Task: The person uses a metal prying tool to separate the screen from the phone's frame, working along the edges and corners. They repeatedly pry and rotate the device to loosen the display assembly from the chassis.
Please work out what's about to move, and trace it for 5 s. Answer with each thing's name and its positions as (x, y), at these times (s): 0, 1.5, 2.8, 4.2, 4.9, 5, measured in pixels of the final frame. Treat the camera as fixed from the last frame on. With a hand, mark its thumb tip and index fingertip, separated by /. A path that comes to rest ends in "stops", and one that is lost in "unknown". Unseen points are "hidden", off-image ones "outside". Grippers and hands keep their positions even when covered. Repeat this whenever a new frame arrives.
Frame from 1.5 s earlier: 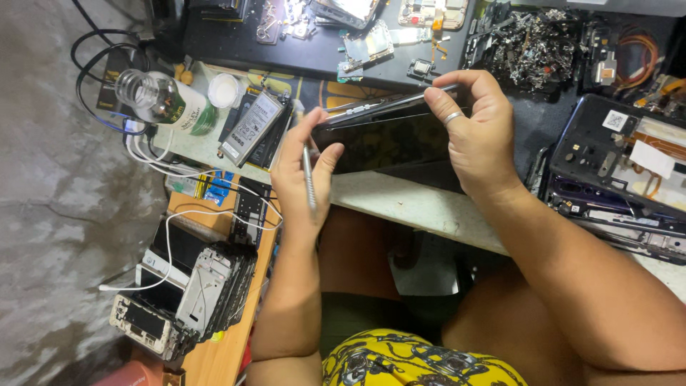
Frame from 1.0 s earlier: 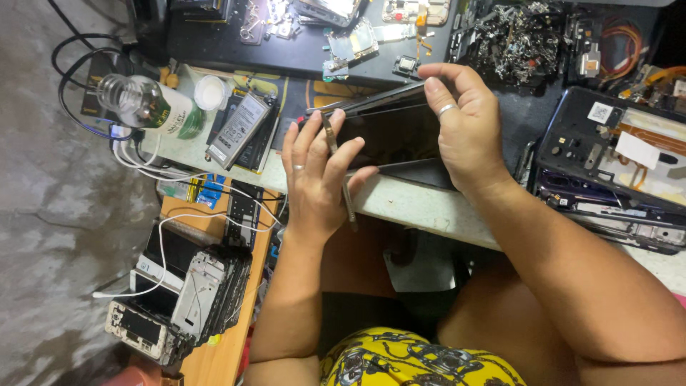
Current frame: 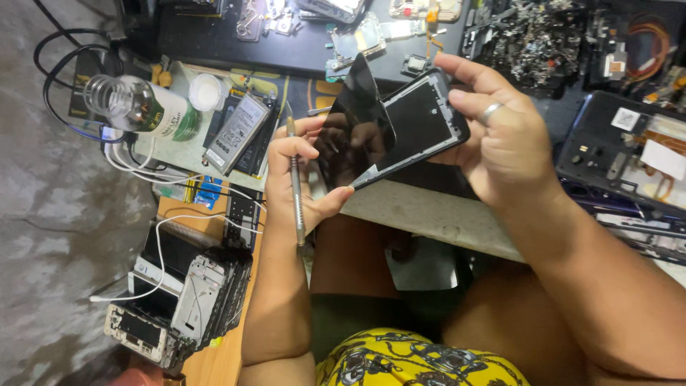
black smartphone with loose screen: (390, 129) (380, 126) (371, 118) (376, 119) (404, 115) (400, 110)
metal prying tool: (296, 184) (291, 179) (293, 174) (321, 184) (388, 194) (363, 208)
left hand: (358, 188)/(312, 154) (347, 187)/(308, 149) (351, 176)/(307, 145) (378, 170)/(333, 153) (442, 180)/(396, 162) (404, 171)/(366, 168)
right hand: (461, 90)/(436, 61) (459, 91)/(428, 64) (448, 107)/(423, 58) (457, 89)/(438, 66) (443, 151)/(403, 90) (450, 144)/(396, 81)

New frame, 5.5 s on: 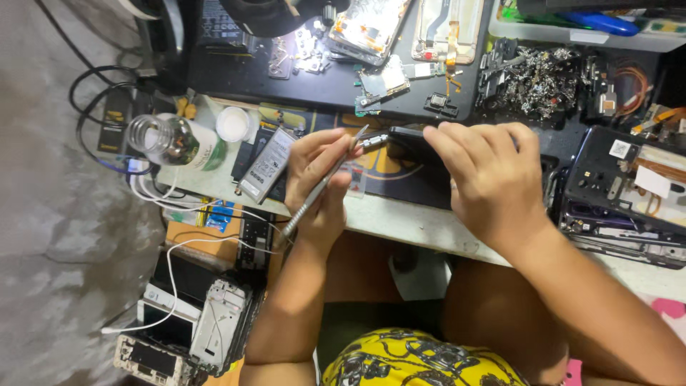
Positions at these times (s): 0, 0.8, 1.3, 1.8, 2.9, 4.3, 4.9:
black smartphone with loose screen: (450, 146) (449, 154) (452, 156) (453, 158) (460, 160) (460, 162) (464, 157)
metal prying tool: (319, 189) (336, 191) (343, 190) (363, 224) (341, 180) (344, 209) (391, 228)
left hand: (345, 179)/(345, 142) (386, 170)/(371, 157) (394, 170)/(381, 156) (408, 179)/(398, 172) (402, 168)/(390, 155) (406, 176)/(392, 166) (414, 172)/(403, 180)
right hand: (462, 159)/(432, 130) (446, 173)/(430, 151) (448, 172)/(434, 154) (453, 171)/(440, 158) (452, 166)/(465, 157) stops

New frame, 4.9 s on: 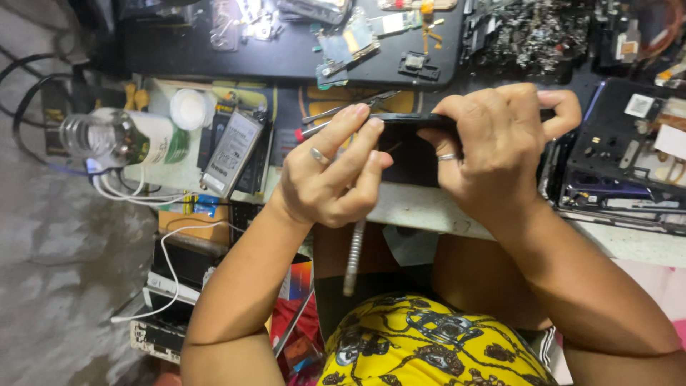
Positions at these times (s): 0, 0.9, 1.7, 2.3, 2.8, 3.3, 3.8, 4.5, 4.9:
metal prying tool: (360, 217) (292, 131) (284, 96) (340, 216) (342, 215) (300, 184) (295, 182) (341, 219) (335, 212)
left hand: (383, 148)/(368, 162) (370, 131)/(354, 124) (367, 116)/(353, 115) (373, 150)/(352, 163) (363, 150)/(353, 161) (359, 140)/(349, 139) (368, 151)/(354, 145) (391, 171)/(381, 165) (384, 159)/(373, 162)
right hand: (435, 129)/(447, 121) (430, 132)/(433, 117) (417, 137)/(412, 123) (419, 132)/(414, 128) (436, 136)/(426, 142) (441, 142)/(427, 148) (436, 143)/(411, 134) (422, 146)/(418, 144) (415, 141)/(424, 123)

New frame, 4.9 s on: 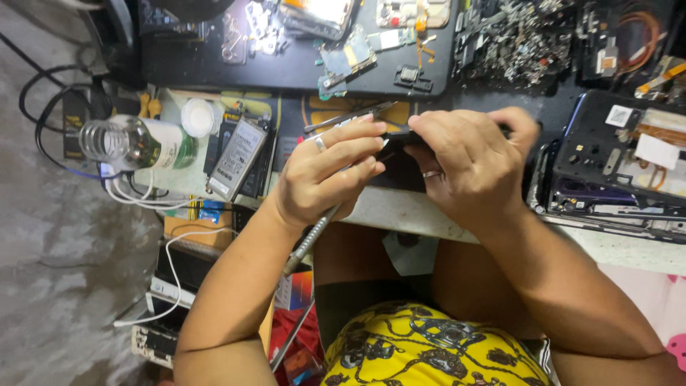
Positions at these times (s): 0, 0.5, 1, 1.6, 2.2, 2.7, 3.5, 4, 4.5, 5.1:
black smartphone with loose screen: (431, 138) (439, 144) (439, 140) (435, 140) (430, 137) (434, 138) (412, 147) (406, 143) stops
metal prying tool: (332, 210) (327, 212) (330, 213) (324, 81) (308, 137) (312, 177) (315, 219) (320, 222) (316, 224) (318, 231)
left hand: (380, 160)/(369, 162) (386, 161)/(371, 157) (385, 163)/(374, 155) (387, 135)/(368, 125) (384, 141)/(368, 136) (382, 154)/(365, 144) (351, 156)/(340, 159) (360, 171)/(341, 171) (357, 169)/(342, 169) (355, 167)/(347, 167)
right hand: (411, 145)/(418, 127) (422, 146)/(449, 133) (425, 144)/(450, 132) (415, 145)/(436, 130) (396, 156)/(413, 139) (403, 147)/(429, 153) (397, 144)/(402, 137) (401, 142)/(399, 127) (398, 141)/(398, 127) (403, 141)/(408, 141)

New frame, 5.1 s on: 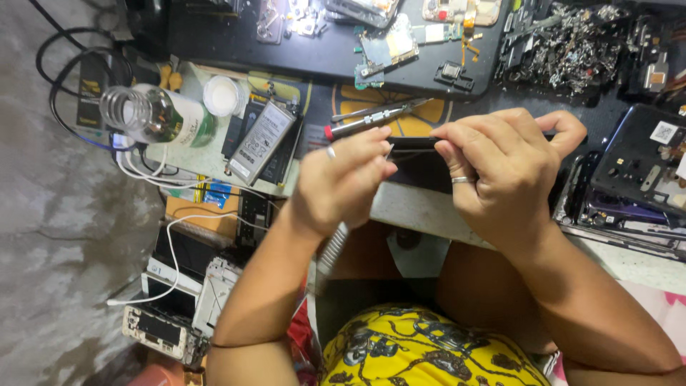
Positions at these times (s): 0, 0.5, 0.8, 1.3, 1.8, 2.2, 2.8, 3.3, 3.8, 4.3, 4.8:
black smartphone with loose screen: (442, 144) (446, 139) (447, 140) (448, 146) (461, 152) (468, 143) (442, 135) (447, 141) (451, 135) (452, 130) (437, 139)
metal prying tool: (345, 223) (354, 222) (376, 223) (347, 121) (339, 216) (348, 202) (327, 195) (329, 207) (337, 202) (351, 206) (299, 201)
left hand: (387, 161)/(382, 160) (396, 162)/(387, 158) (405, 159)/(390, 165) (402, 148)/(381, 140) (385, 164)/(381, 163) (403, 156)/(396, 151) (387, 145)/(376, 145) (380, 152)/(376, 153) (397, 146)/(391, 146) (401, 144)/(398, 144) (382, 161)/(365, 150)
right hand: (440, 139)/(445, 139) (447, 134)/(449, 138) (448, 133)/(450, 138) (447, 142)/(445, 139) (462, 140)/(481, 130) (454, 136)/(467, 127) (435, 126)/(450, 122) (438, 134)/(452, 125) (446, 131)/(463, 122) (453, 129)/(463, 121) (443, 133)/(458, 126)

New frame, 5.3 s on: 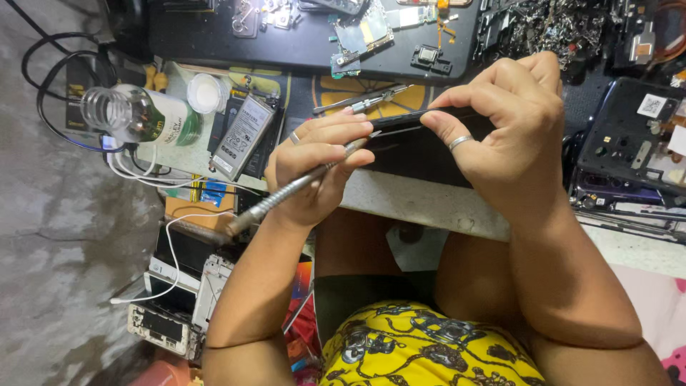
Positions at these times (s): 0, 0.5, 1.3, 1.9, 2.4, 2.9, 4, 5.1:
metal prying tool: (300, 184) (310, 189) (325, 200) (310, 179) (302, 62) (321, 190) (330, 198) (365, 214)
left hand: (370, 159)/(332, 148) (378, 153)/(338, 145) (388, 154)/(351, 152) (383, 144)/(350, 137) (371, 102)/(347, 93) (389, 152)/(354, 143) (392, 152)/(357, 148) (408, 141)/(377, 152)

